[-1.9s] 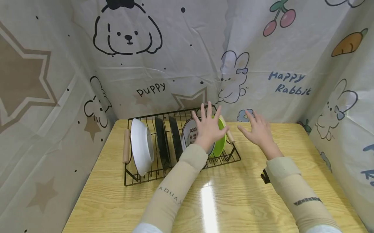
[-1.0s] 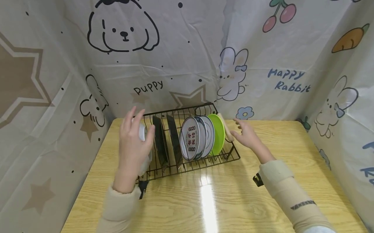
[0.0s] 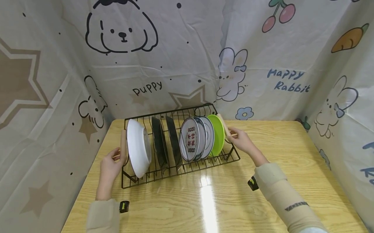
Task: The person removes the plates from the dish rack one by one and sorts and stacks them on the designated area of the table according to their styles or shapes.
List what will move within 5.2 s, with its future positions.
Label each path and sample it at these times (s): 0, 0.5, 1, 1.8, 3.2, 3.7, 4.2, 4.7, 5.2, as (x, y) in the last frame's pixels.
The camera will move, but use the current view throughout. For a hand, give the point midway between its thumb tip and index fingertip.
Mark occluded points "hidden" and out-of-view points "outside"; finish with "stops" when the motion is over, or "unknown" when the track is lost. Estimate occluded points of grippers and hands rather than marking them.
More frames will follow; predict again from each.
black wire dish rack with wooden handles: (178, 147) (178, 147) (179, 147) (188, 142) (203, 137) (208, 136) (212, 135) (215, 133) (217, 132)
white plate with black dashed rim: (138, 148) (139, 148) (140, 147) (149, 141) (167, 132) (172, 131) (176, 130) (180, 129) (181, 128)
dark plate with red rim and cream center: (160, 144) (160, 144) (161, 143) (170, 138) (186, 133) (191, 131) (195, 131) (198, 130) (200, 129)
dark plate with red rim and cream center: (174, 143) (174, 143) (175, 142) (183, 139) (199, 135) (204, 134) (208, 133) (211, 131) (213, 130)
left hand: (120, 150) (120, 150) (122, 150) (132, 142) (149, 134) (155, 133) (158, 132) (161, 132) (165, 131)
right hand: (223, 131) (222, 132) (224, 132) (232, 133) (247, 134) (251, 133) (254, 132) (256, 130) (257, 129)

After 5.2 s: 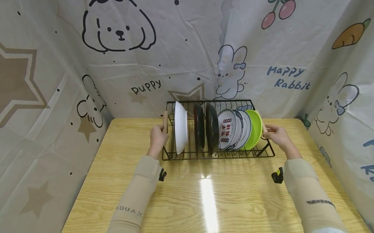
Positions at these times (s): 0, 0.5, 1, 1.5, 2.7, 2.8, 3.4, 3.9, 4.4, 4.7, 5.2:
white plate with black dashed rim: (181, 127) (183, 126) (182, 127) (182, 127) (183, 126) (183, 126) (182, 126) (180, 122) (170, 109) (160, 103) (145, 106)
left hand: (164, 130) (166, 129) (166, 129) (163, 118) (182, 129) (181, 129) (181, 128) (176, 122) (167, 112) (158, 109) (145, 120)

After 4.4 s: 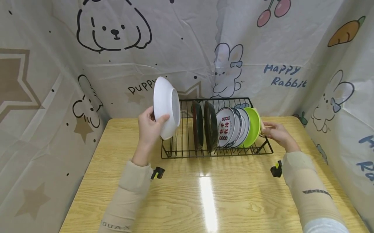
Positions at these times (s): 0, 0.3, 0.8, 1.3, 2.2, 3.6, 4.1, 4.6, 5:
white plate with black dashed rim: (167, 108) (157, 102) (142, 106) (128, 121) (129, 127) (132, 131) stops
left hand: (163, 111) (155, 109) (142, 119) (134, 132) (135, 140) (141, 145) (141, 144) (144, 137) (151, 116)

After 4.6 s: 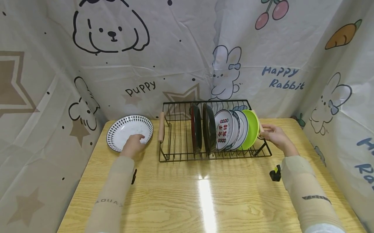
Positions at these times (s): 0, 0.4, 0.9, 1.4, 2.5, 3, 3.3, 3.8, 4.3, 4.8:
dark plate with red rim and cream center: (196, 128) (196, 128) (196, 128) (196, 128) (196, 128) (193, 128) (191, 131) (187, 128) (180, 121) (167, 113)
left hand: (142, 139) (149, 119) (177, 109) (194, 114) (194, 118) (192, 119) (186, 118) (180, 120) (175, 116) (165, 113)

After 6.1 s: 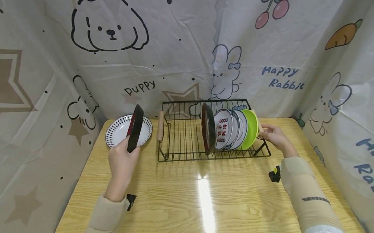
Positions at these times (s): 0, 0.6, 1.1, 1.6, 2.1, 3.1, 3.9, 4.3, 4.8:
dark plate with red rim and cream center: (135, 129) (117, 155) (112, 167) (107, 177) (105, 179) (101, 179) (105, 181) stops
left hand: (133, 146) (120, 162) (120, 174) (117, 183) (115, 185) (111, 186) (115, 192) stops

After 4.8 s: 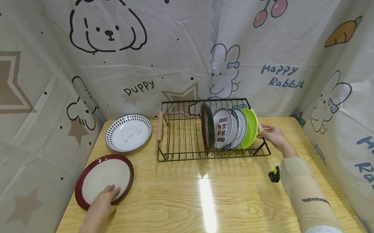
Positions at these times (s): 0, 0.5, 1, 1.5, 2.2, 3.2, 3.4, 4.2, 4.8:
left hand: (117, 194) (119, 173) (131, 142) (161, 124) (198, 119) (210, 129) (210, 130) (209, 131) (202, 129)

